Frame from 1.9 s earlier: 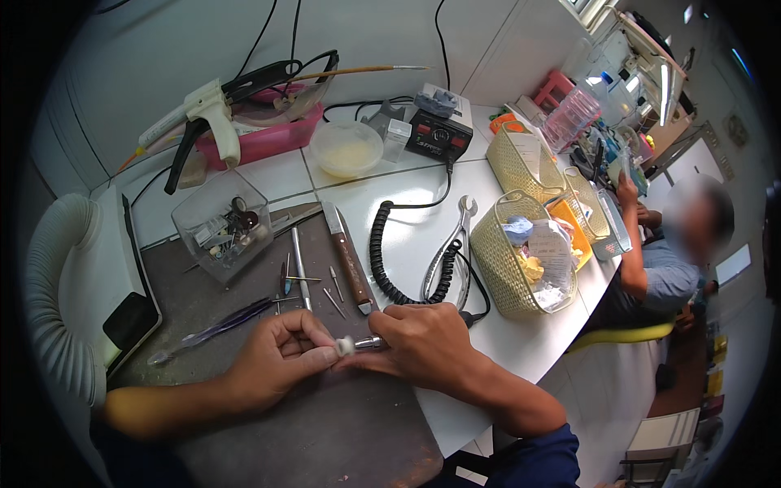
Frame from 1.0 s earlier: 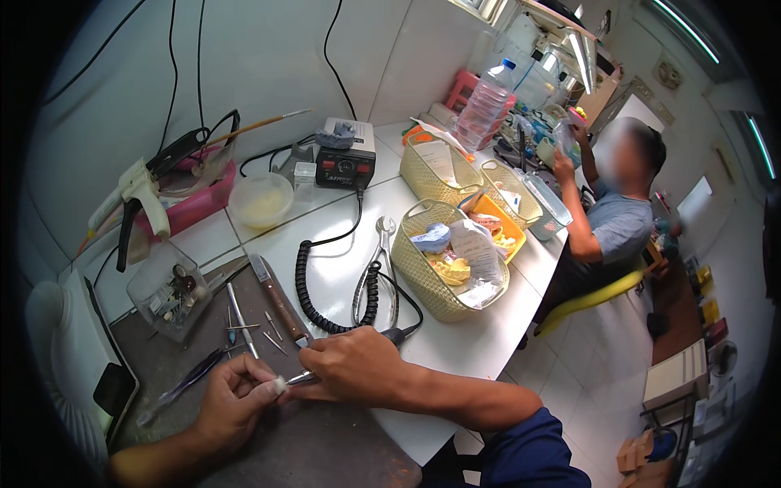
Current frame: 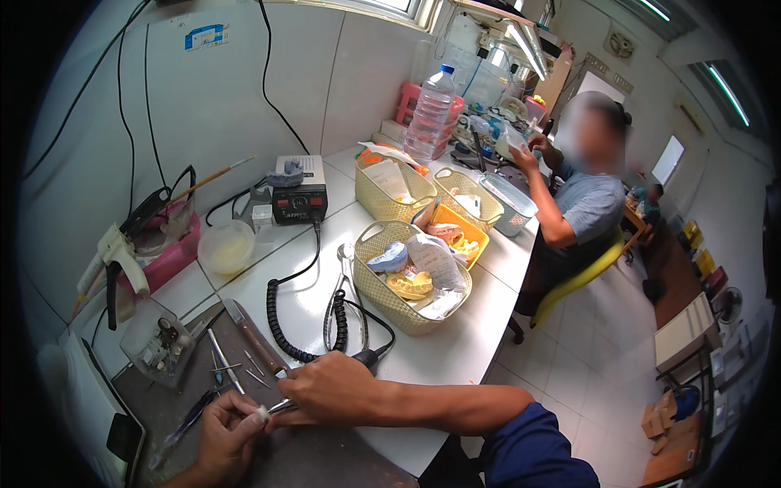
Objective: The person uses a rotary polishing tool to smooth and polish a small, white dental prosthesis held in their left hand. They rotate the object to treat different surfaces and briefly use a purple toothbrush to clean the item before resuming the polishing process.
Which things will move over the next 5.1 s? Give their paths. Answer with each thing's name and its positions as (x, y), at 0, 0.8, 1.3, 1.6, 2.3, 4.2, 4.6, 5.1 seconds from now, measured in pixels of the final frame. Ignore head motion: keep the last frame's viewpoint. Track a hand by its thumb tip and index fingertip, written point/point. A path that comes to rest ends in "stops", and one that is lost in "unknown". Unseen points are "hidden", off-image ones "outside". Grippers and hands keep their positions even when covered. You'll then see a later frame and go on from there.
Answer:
rotary polishing handpiece with white buff: (293, 401) (291, 403) (293, 398) (293, 399) (289, 397) (306, 407) (312, 399) (311, 395)
small white dental crown: (261, 417) (263, 418) (263, 415) (264, 416) (261, 414) (274, 423) (277, 419) (276, 414)
left hand: (263, 420)/(250, 414) (265, 422)/(250, 415) (265, 419)/(251, 413) (265, 417)/(252, 413) (262, 419)/(250, 412) (272, 423)/(262, 419) (274, 423)/(268, 420) (272, 419)/(269, 414)
right hand: (280, 423)/(303, 390) (281, 424)/(304, 392) (281, 421)/(303, 389) (282, 422)/(306, 390) (279, 422)/(305, 389) (288, 430)/(316, 398) (294, 423)/(318, 394) (291, 423)/(320, 389)

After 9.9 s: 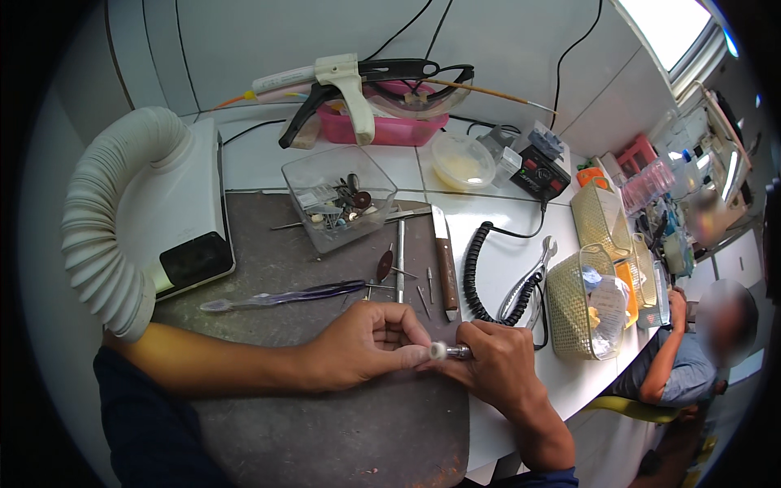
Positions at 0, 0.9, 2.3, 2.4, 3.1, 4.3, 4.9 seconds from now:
rotary polishing handpiece with white buff: (461, 353) (464, 348) (475, 343) (474, 344) (461, 349) stops

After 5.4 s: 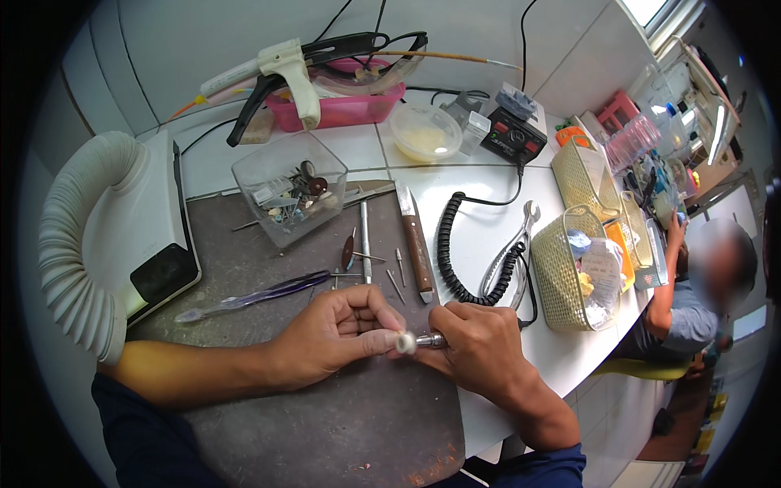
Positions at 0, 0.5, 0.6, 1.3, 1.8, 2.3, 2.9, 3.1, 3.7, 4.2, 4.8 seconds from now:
rotary polishing handpiece with white buff: (437, 340) (460, 347) (469, 350) (451, 370) (452, 370) (453, 368) (451, 338) (450, 330) (445, 331) (440, 338) (441, 337)
left hand: (397, 340)/(392, 332) (394, 336)/(394, 323) (392, 334)/(394, 322) (398, 337)/(406, 334) (399, 338)/(412, 335) (398, 342)/(412, 339) (392, 340)/(400, 328) (393, 337)/(397, 325) (393, 342)/(392, 329) stops
right hand: (404, 350)/(448, 336) (414, 345)/(438, 323) (420, 340)/(434, 315) (422, 343)/(420, 324) (412, 342)/(427, 332) (412, 347)/(431, 339) (406, 353)/(453, 332) (403, 354)/(453, 328) (400, 355)/(453, 330) stops

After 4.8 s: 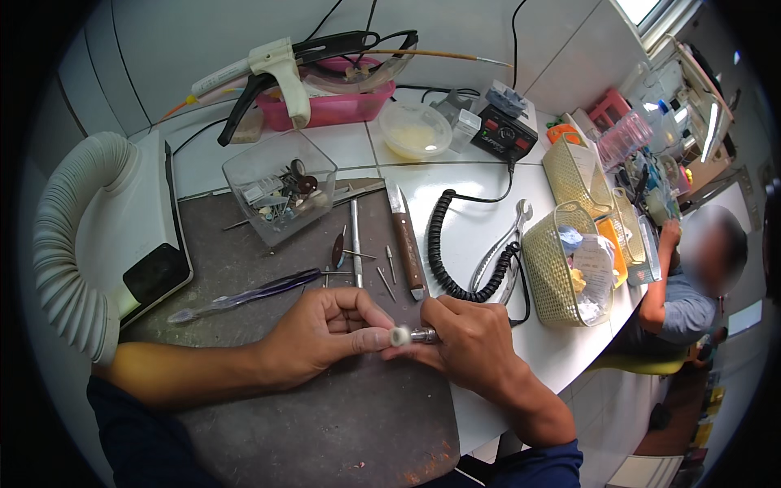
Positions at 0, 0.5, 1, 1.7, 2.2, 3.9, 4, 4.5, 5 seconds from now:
rotary polishing handpiece with white buff: (432, 334) (434, 326) (433, 334) (435, 331) (431, 336) (477, 259) (470, 258) (486, 271) (486, 271)
right hand: (388, 356)/(440, 329) (389, 354)/(441, 327) (388, 358)/(442, 328) (390, 355)/(443, 327) (388, 356)/(441, 329) (471, 271)/(479, 237) (466, 264)/(475, 229) outside outside

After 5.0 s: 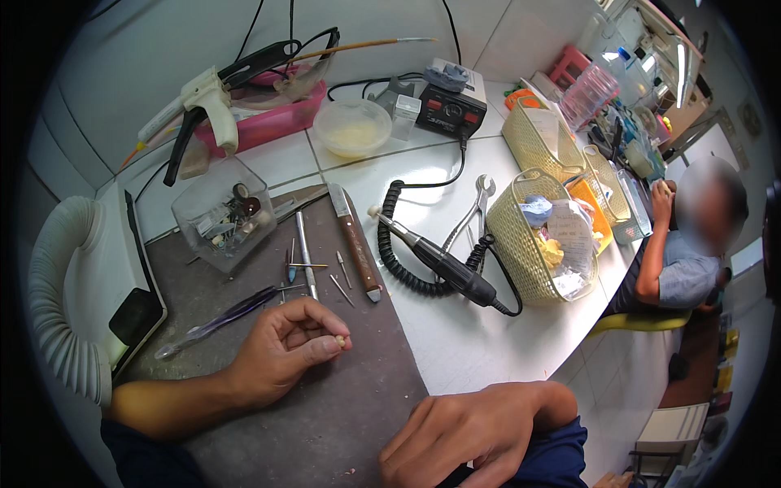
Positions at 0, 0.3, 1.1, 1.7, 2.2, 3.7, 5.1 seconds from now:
rotary polishing handpiece with white buff: (442, 262) (442, 262) (425, 250) (413, 325) (401, 331) (414, 319) (393, 333)
small white dental crown: (340, 342) (336, 343) (341, 332) (347, 337) (348, 342) (360, 336) (344, 343)
left hand: (335, 346)/(339, 333) (333, 347)/(337, 333) (338, 337)/(344, 327) (344, 343)/(344, 330) (341, 347)/(335, 332) (361, 343)/(359, 332) (340, 343)/(334, 335)
right hand: outside (463, 469)/(433, 473) (420, 267)/(422, 237) (366, 356)/(414, 321) (356, 364)/(408, 326) (369, 344)/(418, 319) (351, 360)/(404, 324)

